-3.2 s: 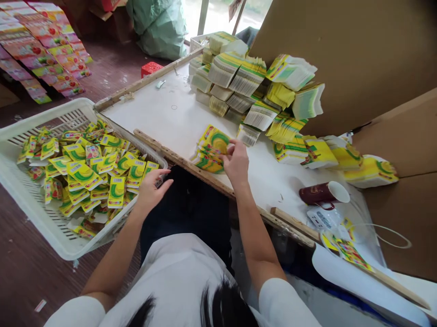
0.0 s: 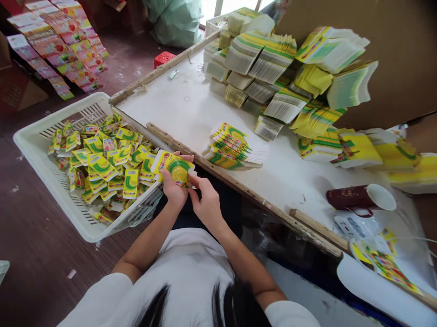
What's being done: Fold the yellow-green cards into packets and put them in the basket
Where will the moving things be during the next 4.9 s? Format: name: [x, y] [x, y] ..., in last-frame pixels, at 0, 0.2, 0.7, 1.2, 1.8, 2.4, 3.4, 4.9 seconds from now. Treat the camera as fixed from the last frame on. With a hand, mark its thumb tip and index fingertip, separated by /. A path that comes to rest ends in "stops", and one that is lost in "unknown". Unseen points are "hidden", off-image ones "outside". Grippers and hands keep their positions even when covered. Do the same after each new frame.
yellow-green card: [173, 168] [174, 170] [178, 171] [190, 168] [201, 177] [205, 175] [206, 179] [187, 177]
left hand: [158, 168]/[183, 153] [155, 169]/[184, 156] [160, 170]/[190, 162] [181, 166]/[188, 167] [204, 192]/[198, 169] [210, 192]/[197, 161] [204, 193]/[201, 171] [187, 187]/[183, 169]
right hand: [191, 188]/[186, 177] [184, 190]/[191, 179] [183, 193]/[194, 172] [198, 180]/[196, 175] [207, 186]/[208, 170] [220, 175]/[208, 181] [204, 183]/[202, 175] [209, 177]/[215, 151]

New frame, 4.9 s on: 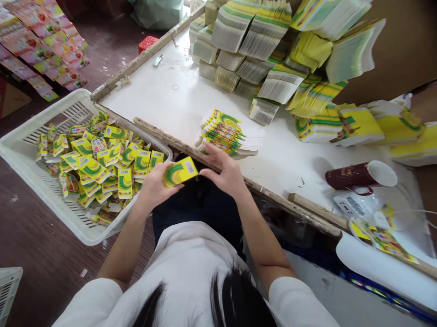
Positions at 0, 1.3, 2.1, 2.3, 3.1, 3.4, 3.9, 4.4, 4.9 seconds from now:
yellow-green card: [227, 124] [228, 118] [169, 164] [176, 166] [193, 175] [192, 183] [195, 178] [190, 174] [190, 176]
left hand: [181, 182]/[175, 164] [194, 177]/[194, 167] [158, 159]/[174, 156] [172, 164]/[173, 164] [195, 195]/[187, 161] [195, 196]/[190, 173] [192, 194]/[190, 175] [188, 186]/[182, 166] [188, 188]/[187, 169]
right hand: [201, 170]/[206, 142] [234, 134]/[238, 120] [180, 183]/[182, 170] [191, 172]/[191, 172] [202, 173]/[203, 163] [195, 174]/[192, 181] [188, 182]/[186, 175] [197, 177]/[192, 159] [197, 183]/[192, 178]

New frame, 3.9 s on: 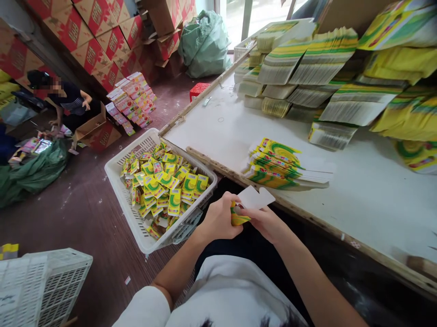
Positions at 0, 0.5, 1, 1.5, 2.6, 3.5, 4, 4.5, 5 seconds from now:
yellow-green card: hidden [284, 152] [284, 152] [284, 150] [225, 192] [240, 207] [247, 206] [234, 203] [238, 206]
left hand: [240, 223]/[238, 202] [235, 214]/[230, 191] [236, 215]/[234, 195] [196, 189]/[176, 172] [226, 191]/[236, 178] [240, 222]/[224, 179] [244, 223]/[240, 191] [243, 219]/[239, 201] [238, 215]/[234, 197]
right hand: [238, 209]/[234, 201] [247, 205]/[241, 186] [246, 211]/[241, 205] [294, 160]/[297, 146] [236, 204]/[248, 194] [251, 208]/[241, 212] [250, 202]/[236, 193] [235, 215]/[230, 192] [247, 209]/[238, 204]

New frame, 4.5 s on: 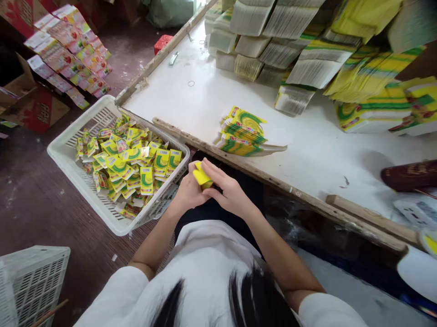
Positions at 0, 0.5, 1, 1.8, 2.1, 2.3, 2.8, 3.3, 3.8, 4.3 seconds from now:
yellow-green card: [202, 175] [206, 177] [205, 175] [136, 167] stops
yellow-green card: [248, 119] [248, 119] [248, 119] [246, 118] [248, 115] [253, 110] [184, 168] [182, 170] [185, 169] [210, 175]
left hand: [212, 188]/[209, 172] [208, 186]/[203, 169] [208, 185]/[204, 166] [188, 174]/[182, 161] [196, 177]/[193, 166] [204, 180]/[201, 168] [168, 164]/[187, 151] [171, 170]/[186, 153] [166, 165]/[190, 151] [199, 179]/[185, 149]
right hand: [204, 187]/[198, 165] [216, 180]/[207, 176] [211, 183]/[204, 176] [248, 126]/[253, 119] [247, 124]/[256, 118] [250, 126]/[263, 114] [192, 183]/[203, 174] [207, 188]/[205, 171] [193, 190]/[195, 171] [224, 174]/[215, 176]

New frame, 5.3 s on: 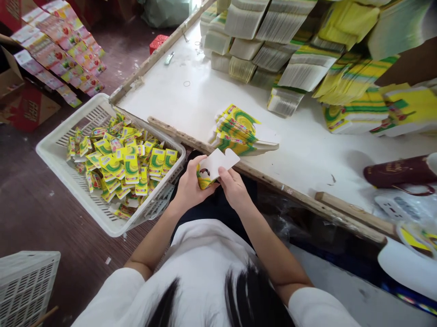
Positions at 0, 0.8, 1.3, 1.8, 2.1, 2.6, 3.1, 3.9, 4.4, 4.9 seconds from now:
yellow-green card: [212, 170] [212, 172] [204, 176] [205, 177] [208, 176] [210, 173] [209, 174] [212, 173] stops
left hand: [216, 184]/[204, 159] [213, 185]/[208, 168] [213, 183]/[208, 167] [213, 184]/[205, 164] [212, 188]/[209, 167] stops
right hand: [219, 166]/[208, 163] [211, 170]/[208, 157] [204, 181]/[197, 159] [205, 186]/[194, 178] [207, 185]/[201, 186] [210, 178]/[207, 174] [212, 179]/[208, 177] [211, 180]/[210, 175] [211, 182]/[209, 178] [210, 182]/[212, 170]

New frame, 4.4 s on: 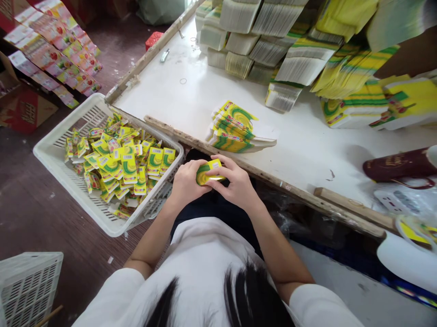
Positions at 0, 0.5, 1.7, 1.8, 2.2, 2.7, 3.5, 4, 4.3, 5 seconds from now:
yellow-green card: [210, 172] [211, 172] [210, 170] [210, 169] [171, 154] hidden hidden hidden hidden hidden
yellow-green card: [240, 114] [240, 114] [240, 114] [240, 114] [240, 114] [237, 114] [236, 116] [226, 125] [231, 127] [229, 127]
left hand: [209, 182]/[207, 166] [208, 182]/[208, 165] [213, 177]/[206, 161] [213, 177]/[206, 160] [179, 163]/[163, 148] [182, 162]/[177, 153] [203, 168]/[201, 159] [203, 170]/[201, 161] [203, 170]/[201, 162] [206, 173]/[204, 164]
right hand: [208, 181]/[206, 176] [207, 181]/[209, 169] [211, 182]/[220, 148] [212, 182]/[223, 148] [229, 154]/[235, 134] [240, 131]/[243, 122] [237, 129]/[250, 112] [228, 145]/[225, 117] [243, 140]/[246, 116] [245, 142]/[246, 130]

